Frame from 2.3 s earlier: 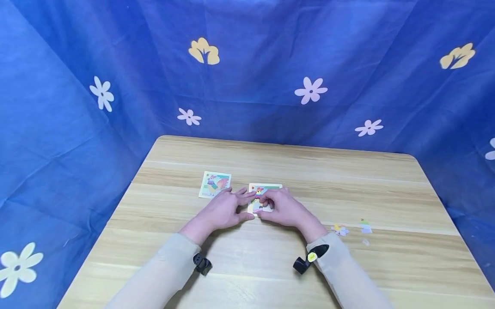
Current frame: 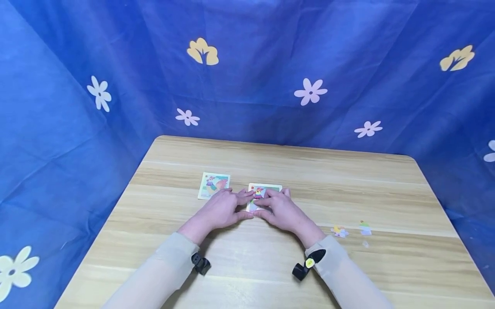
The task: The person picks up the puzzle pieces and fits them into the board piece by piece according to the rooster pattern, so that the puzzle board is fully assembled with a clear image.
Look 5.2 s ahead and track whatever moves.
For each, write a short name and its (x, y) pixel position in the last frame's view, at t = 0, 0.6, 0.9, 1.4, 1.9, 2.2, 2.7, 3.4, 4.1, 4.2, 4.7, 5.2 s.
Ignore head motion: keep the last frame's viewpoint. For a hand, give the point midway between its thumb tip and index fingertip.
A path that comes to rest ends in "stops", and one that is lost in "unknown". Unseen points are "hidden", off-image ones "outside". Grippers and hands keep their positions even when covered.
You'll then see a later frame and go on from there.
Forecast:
yellow and lavender puzzle piece: (340, 232) (340, 232) (340, 232) (340, 232) (340, 232) (340, 232) (340, 231) (341, 230) (341, 230) (339, 228) (311, 216) (286, 211)
left hand: (241, 206) (241, 207) (242, 207) (242, 208) (242, 207) (241, 207) (242, 210) (242, 211) (242, 216) stops
right hand: (240, 209) (240, 208) (244, 212) (242, 210) (241, 212) (247, 209) (291, 213) (328, 230) (330, 235) (327, 233) (299, 219) (273, 214)

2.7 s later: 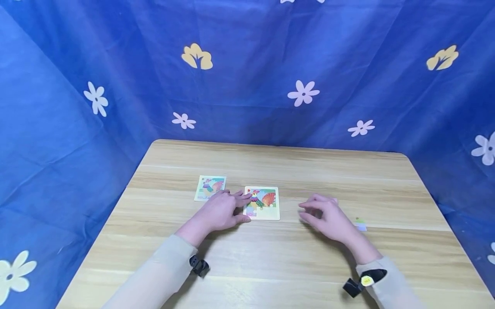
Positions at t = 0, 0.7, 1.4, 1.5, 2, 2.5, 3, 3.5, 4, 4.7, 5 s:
yellow and lavender puzzle piece: (335, 228) (336, 228) (336, 227) (334, 226) (306, 214) (281, 210) (260, 211) stops
right hand: (287, 212) (323, 228) (326, 232) (323, 230) (295, 218) (269, 213) (250, 216) stops

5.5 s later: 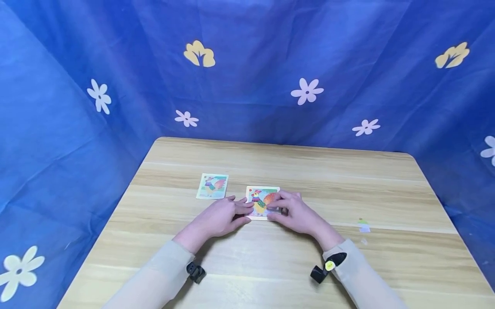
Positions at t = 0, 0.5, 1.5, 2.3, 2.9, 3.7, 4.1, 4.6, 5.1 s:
green-topped lavender puzzle piece: (364, 227) (364, 227) (365, 227) (364, 224) (329, 213) (285, 209) (274, 210) stops
right hand: (255, 213) (299, 215) (349, 226) (348, 226) (316, 213) (271, 211) (258, 213) stops

